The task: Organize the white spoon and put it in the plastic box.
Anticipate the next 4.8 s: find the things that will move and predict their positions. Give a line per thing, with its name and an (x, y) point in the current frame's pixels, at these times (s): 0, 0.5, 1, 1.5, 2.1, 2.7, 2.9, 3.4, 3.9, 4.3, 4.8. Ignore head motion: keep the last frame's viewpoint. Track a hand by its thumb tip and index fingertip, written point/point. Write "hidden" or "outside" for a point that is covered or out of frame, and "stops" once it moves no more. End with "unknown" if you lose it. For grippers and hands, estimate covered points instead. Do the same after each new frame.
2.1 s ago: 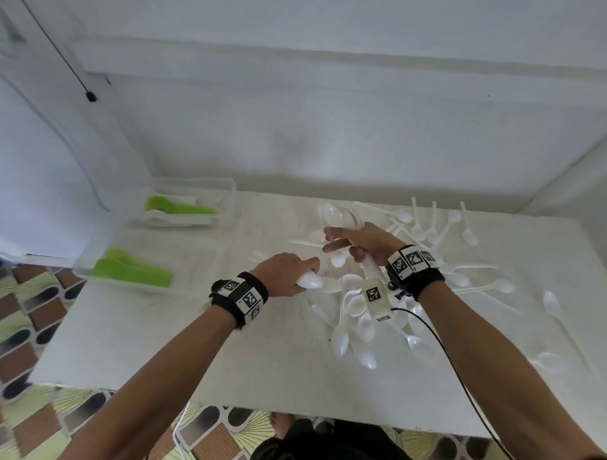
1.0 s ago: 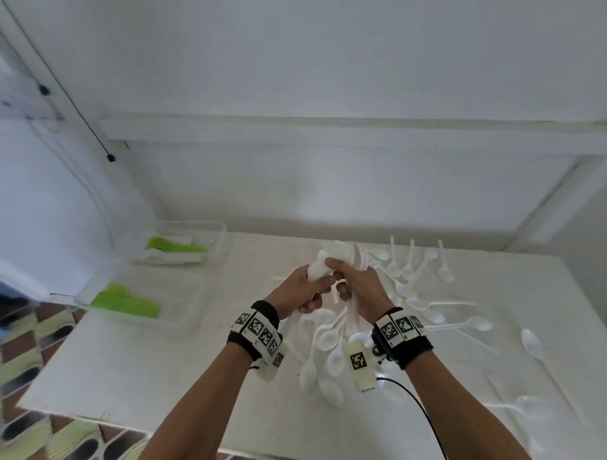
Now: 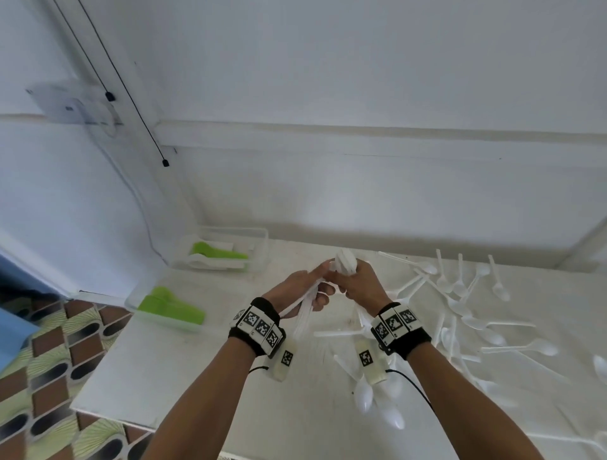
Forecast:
stack of white plastic spoons: (308, 302) (293, 287) (285, 300) (290, 293) (296, 299) (295, 298) (292, 296) (294, 301) (286, 292) (295, 292) (300, 289)
small bunch of white plastic spoons: (346, 266) (316, 263) (320, 258) (307, 270) (311, 273) (313, 269) (311, 269) (313, 268) (313, 270) (308, 274) hidden
left hand: (327, 259)/(339, 276) (306, 254)/(314, 279) (303, 265)/(305, 283) (294, 264)/(307, 277) (306, 298)/(302, 280) (309, 276)/(308, 276) (306, 279)/(307, 288) (302, 285)/(303, 285) (296, 277)/(300, 287) (303, 278)/(307, 286) (302, 274)/(308, 269)
right hand: (326, 271)/(331, 271) (305, 269)/(308, 268) (297, 264)/(301, 261) (288, 278)/(295, 279) (288, 270)/(292, 275) (290, 263)/(296, 276) (291, 261)/(296, 274) (292, 263)/(302, 276) (304, 264)/(299, 268) (299, 264)/(302, 274) (298, 264)/(298, 271)

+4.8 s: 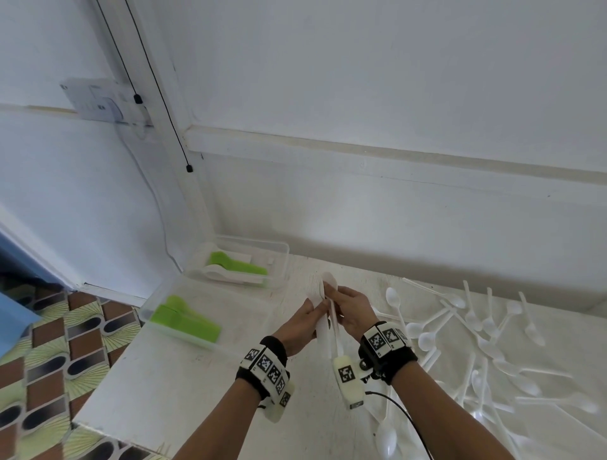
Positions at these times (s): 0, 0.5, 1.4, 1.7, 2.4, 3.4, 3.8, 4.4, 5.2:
stack of white plastic spoons: (324, 313) (325, 316) (322, 308) (311, 294) hidden hidden hidden hidden hidden
left hand: (329, 299)/(334, 293) (321, 295)/(336, 302) (328, 311)/(332, 316) (319, 302)/(325, 308) unknown
right hand: (324, 286)/(322, 293) (323, 284)/(315, 296) (331, 275)/(314, 293) (321, 275)/(296, 288) unknown

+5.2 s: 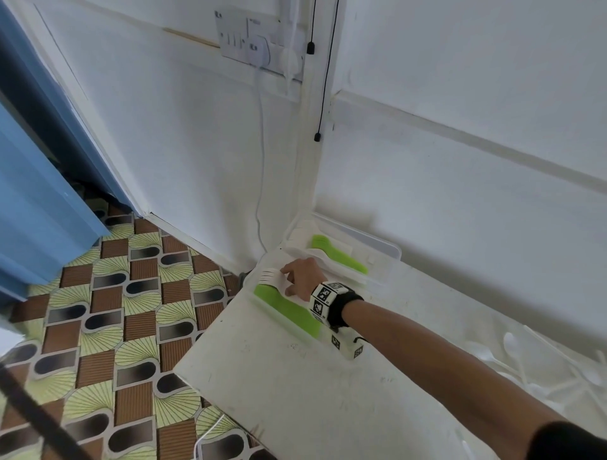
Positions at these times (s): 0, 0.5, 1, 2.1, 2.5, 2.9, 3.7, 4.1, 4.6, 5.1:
bunch of white plastic spoons: hidden hidden hidden hidden hidden hidden (477, 429) outside outside (483, 390)
large bunch of white plastic spoons: hidden hidden hidden hidden hidden outside (510, 425) (565, 396) (530, 454) (529, 437)

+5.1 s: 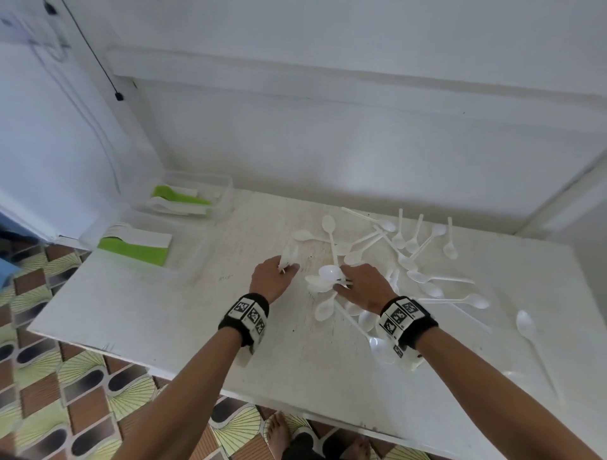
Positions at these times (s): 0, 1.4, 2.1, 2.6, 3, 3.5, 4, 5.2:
bunch of white plastic spoons: (288, 256) (283, 236) (301, 224) (299, 224) (292, 222) (326, 227) (331, 273) (310, 222)
large bunch of white plastic spoons: (326, 278) (333, 224) (342, 205) (345, 238) (347, 232) (358, 238) (356, 247) (357, 242)
left hand: (298, 265)/(290, 275) (285, 224)/(294, 238) (320, 228)/(302, 244) (316, 235)/(306, 245) (303, 229)/(294, 241) (320, 238)/(325, 244) (341, 285)/(322, 280) (336, 224)/(333, 234)
right hand: (335, 284)/(341, 277) (317, 233)/(328, 241) (336, 213)/(340, 223) (353, 245)/(354, 236) (348, 234)/(350, 228) (361, 252)/(363, 235) (362, 258)/(374, 254) (340, 247)/(336, 253)

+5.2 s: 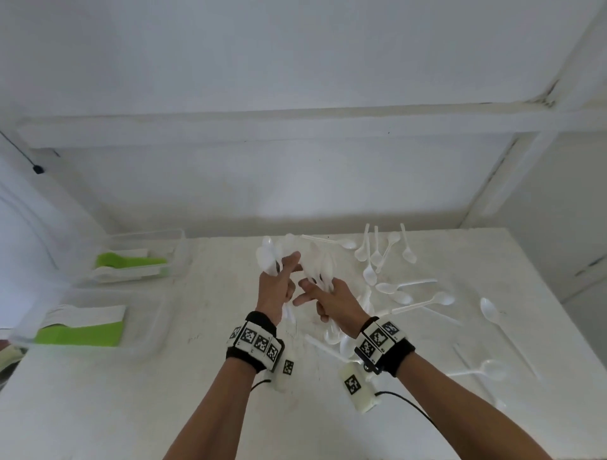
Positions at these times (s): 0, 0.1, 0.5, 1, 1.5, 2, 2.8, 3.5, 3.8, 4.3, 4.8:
bunch of white plastic spoons: (271, 261) (278, 255) (315, 233) (332, 240) (337, 240) (322, 250) (341, 254) (379, 287) (372, 263) (346, 274) (276, 289)
large bunch of white plastic spoons: (321, 270) (324, 270) (378, 244) (371, 229) (373, 259) (371, 247) (377, 304) (438, 245) (427, 245) (389, 258) (330, 266)
left hand: (297, 257)/(297, 267) (307, 257)/(304, 266) (322, 241)/(321, 244) (330, 250)/(326, 248) (330, 245)/(331, 241) (320, 265)/(314, 270) (349, 268)/(338, 260) (369, 276)/(376, 280) (365, 274)/(367, 276) (367, 287)/(357, 291) (292, 285)/(295, 297)
right hand: (305, 280)/(303, 286) (307, 280)/(304, 287) (369, 252)/(377, 265) (364, 244)/(380, 245) (370, 277)/(386, 278) (362, 257)/(386, 271) (394, 303)/(383, 294) (424, 250)/(414, 257) (409, 252)/(410, 260) (365, 260)/(371, 281) (308, 268)/(309, 283)

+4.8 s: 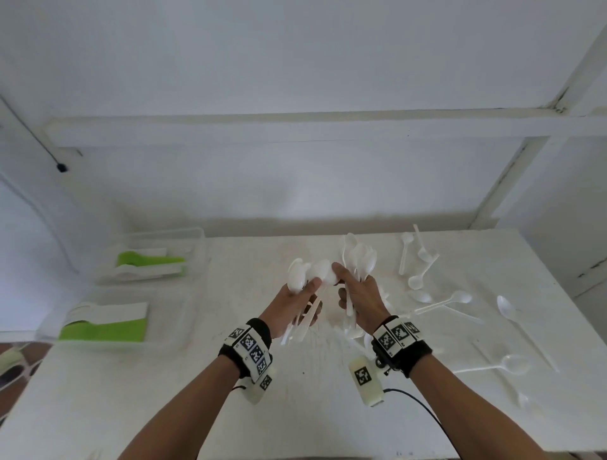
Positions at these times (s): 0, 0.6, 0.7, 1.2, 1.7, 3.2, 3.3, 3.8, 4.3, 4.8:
bunch of white plastic spoons: (303, 285) (273, 280) (271, 277) (264, 262) (246, 252) (205, 278) (205, 278) (203, 281) (210, 279) (214, 283)
large bunch of white plastic spoons: (357, 263) (318, 255) (314, 250) (302, 235) (279, 230) (249, 223) (251, 225) (257, 234) (245, 236) (245, 242)
left hand: (320, 281)/(321, 293) (287, 274)/(289, 285) (285, 270)/(289, 278) (277, 266)/(276, 275) (257, 256)/(260, 270) (217, 265)/(236, 263) (216, 267)/(234, 266) (218, 271)/(234, 278) (222, 266)/(241, 275) (223, 263)/(243, 280)
right hand: (335, 265)/(335, 279) (297, 261)/(298, 274) (298, 257)/(299, 270) (289, 243)/(291, 256) (258, 233)/(255, 246) (226, 240)/(232, 238) (231, 243)/(236, 244) (235, 248)/(243, 252) (224, 255)/(231, 257) (223, 257)/(234, 260)

